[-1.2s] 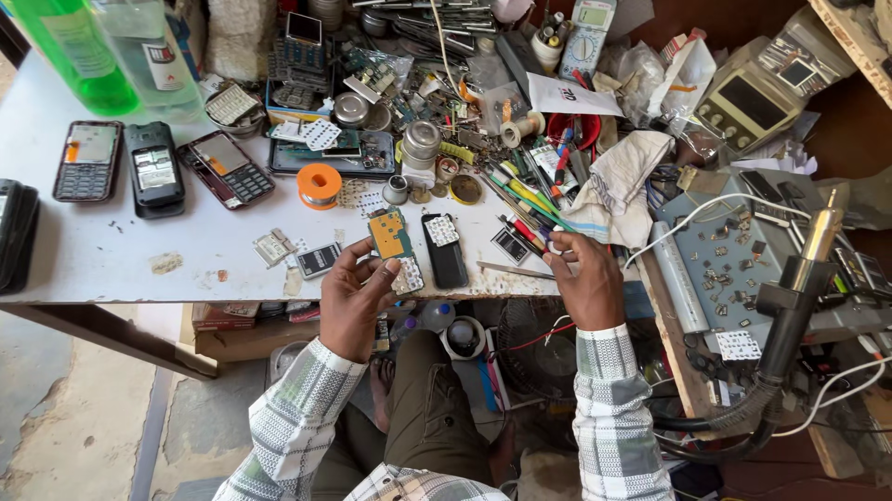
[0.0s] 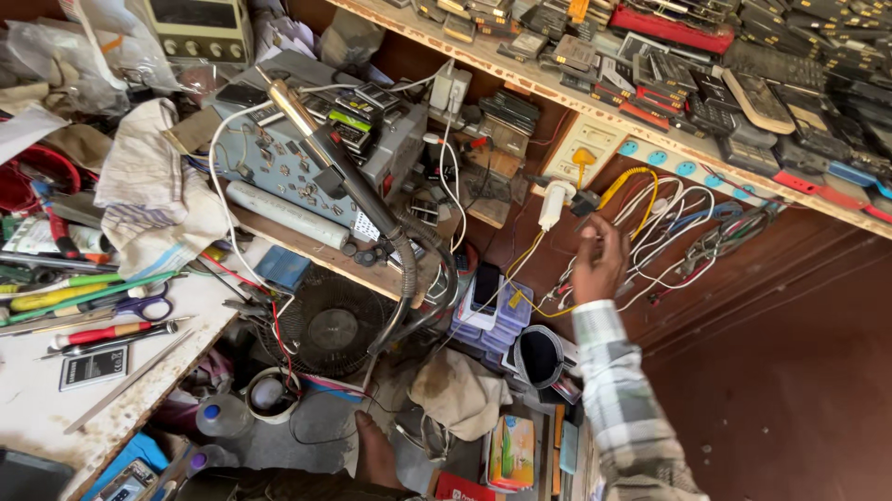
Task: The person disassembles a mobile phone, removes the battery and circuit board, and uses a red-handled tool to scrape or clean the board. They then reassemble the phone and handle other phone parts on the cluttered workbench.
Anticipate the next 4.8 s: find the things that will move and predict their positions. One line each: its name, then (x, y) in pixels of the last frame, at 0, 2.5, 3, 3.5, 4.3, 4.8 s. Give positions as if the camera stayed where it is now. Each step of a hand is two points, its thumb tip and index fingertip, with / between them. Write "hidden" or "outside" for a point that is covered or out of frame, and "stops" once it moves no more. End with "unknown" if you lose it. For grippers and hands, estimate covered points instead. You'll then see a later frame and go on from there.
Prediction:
right hand: (584, 227)/(590, 217) (397, 385)/(389, 353) (48, 464)/(2, 428) outside (94, 319)/(71, 296) (104, 338)/(116, 316)

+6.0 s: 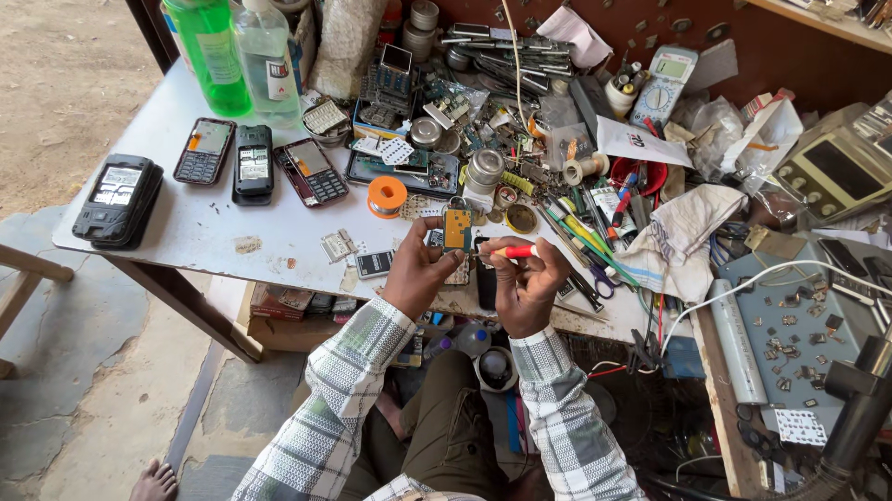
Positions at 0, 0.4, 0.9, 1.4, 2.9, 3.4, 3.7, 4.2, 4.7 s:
red-handled screwdriver: (511, 252) (509, 249) (503, 252) (508, 253) (495, 242) (497, 232) (531, 229) (487, 238) (478, 242)
right hand: (496, 258)/(537, 234) (493, 257)/(530, 233) (488, 263)/(519, 239) (492, 264)/(518, 244) (486, 245)/(497, 221) (476, 241)/(529, 200) (514, 235)/(567, 196) (471, 248)/(497, 188) (470, 249)/(481, 201)

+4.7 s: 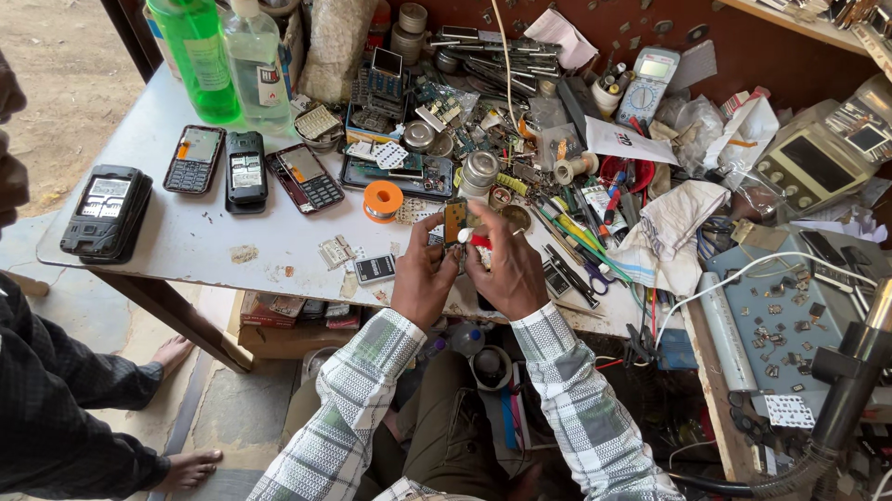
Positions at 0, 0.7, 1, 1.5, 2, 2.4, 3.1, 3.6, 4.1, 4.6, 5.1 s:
green and yellow phone circuit board: (454, 232) (440, 225) stops
red-handled screwdriver: (479, 241) (496, 219) (532, 203) (498, 239) (496, 238) (485, 245) (490, 242) (488, 246) (499, 244) (494, 236) (479, 230)
left hand: (455, 253)/(442, 217) (439, 240)/(426, 212) stops
right hand: (470, 248)/(482, 200) (485, 224)/(498, 179) (515, 222)/(519, 194) (478, 245)/(523, 214) (474, 245)/(513, 218) (465, 258)/(496, 230) (472, 246)/(497, 225) (466, 248)/(495, 230) (485, 240)/(507, 223) (496, 239)/(504, 215) (485, 238)/(492, 207)

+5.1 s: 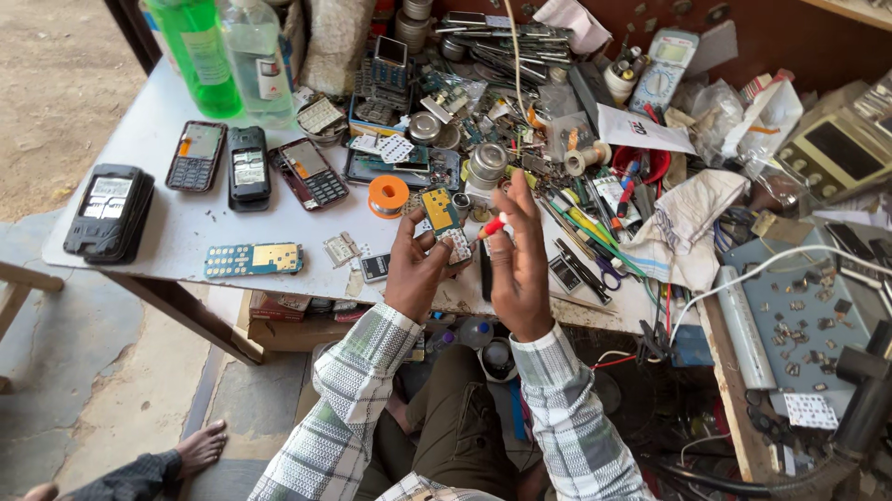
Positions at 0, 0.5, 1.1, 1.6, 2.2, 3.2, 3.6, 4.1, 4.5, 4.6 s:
red-handled screwdriver: (491, 228) (497, 232) (507, 230) (484, 236) (514, 210) (499, 246) (496, 246) (492, 251) (484, 252) (485, 247)
left hand: (448, 241)/(433, 208) (447, 243)/(432, 207) (453, 241)/(430, 204) (462, 246)/(439, 201) (447, 241)/(423, 195) (465, 265)/(424, 191) (459, 266)/(411, 187) (461, 268)/(432, 189) stops
right hand: (497, 237)/(504, 204) (470, 239)/(510, 199) (497, 236)/(527, 180) (475, 246)/(490, 197) (506, 219)/(522, 180) (481, 255)/(524, 221) (476, 256)/(518, 222) (473, 259)/(511, 227) (457, 256)/(490, 230) (460, 255)/(490, 227)

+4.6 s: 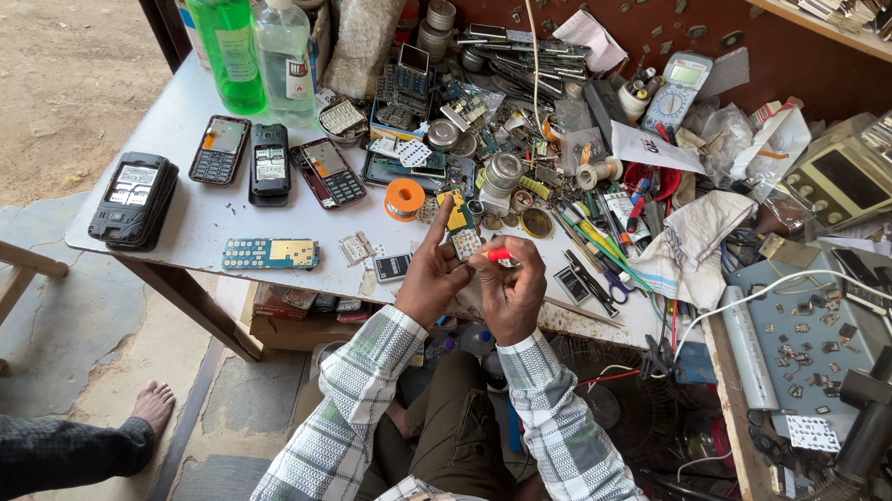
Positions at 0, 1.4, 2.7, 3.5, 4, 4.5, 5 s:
green and yellow phone circuit board: (460, 225) (458, 223) (465, 219) (493, 209) (498, 200) (502, 198) (489, 217)
red-handled screwdriver: (498, 255) (497, 240) (522, 244) (541, 232) (547, 231) (551, 228) (545, 239)
left hand: (472, 273)/(444, 196) (474, 268)/(441, 196) (476, 267)/(451, 205) (474, 244)/(467, 215) (469, 255)/(462, 216) (477, 262)/(479, 224) (489, 234)/(467, 208)
right hand: (473, 261)/(504, 235) (489, 257)/(511, 220) (487, 248)/(499, 217) (514, 232)/(511, 226) (519, 227)/(515, 221) (524, 223)/(520, 221) (514, 237)/(507, 236)

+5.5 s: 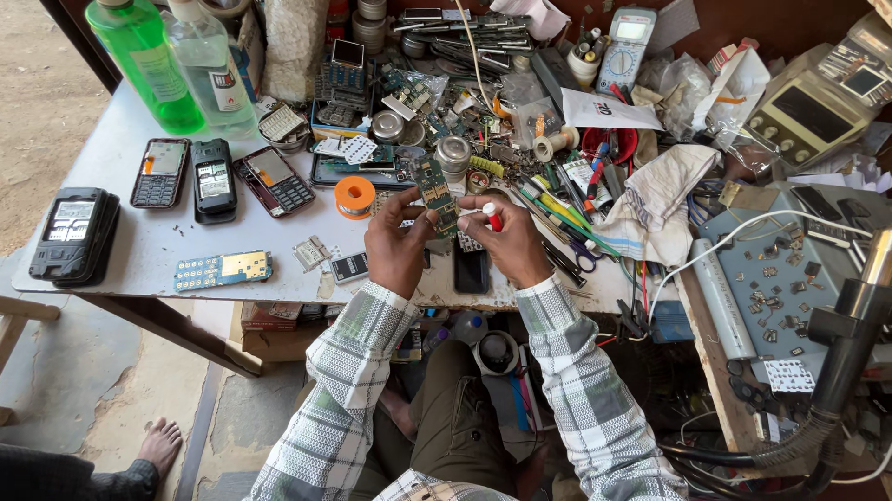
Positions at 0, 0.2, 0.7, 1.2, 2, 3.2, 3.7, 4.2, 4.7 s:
green and yellow phone circuit board: (436, 196) (438, 196) (440, 199) (444, 201) (402, 204) (428, 210) (507, 214) (480, 251) (466, 254)
red-handled screwdriver: (495, 221) (502, 213) (492, 217) (490, 211) (489, 199) (549, 239) stops
left hand: (432, 211)/(420, 189) (430, 211)/(422, 192) (431, 217)/(429, 194) (432, 217)/(436, 198) (399, 228)/(382, 203) (390, 233)/(388, 205) (386, 250)/(383, 224) (420, 349)/(448, 313) (394, 354)/(422, 317)
right hand: (461, 220)/(461, 203) (470, 218)/(464, 200) (472, 223)/(452, 205) (474, 223)/(463, 199) (472, 203)/(492, 178) (453, 237)/(457, 225) (515, 248)/(518, 240) (495, 274)/(497, 267) (482, 277)/(491, 266)

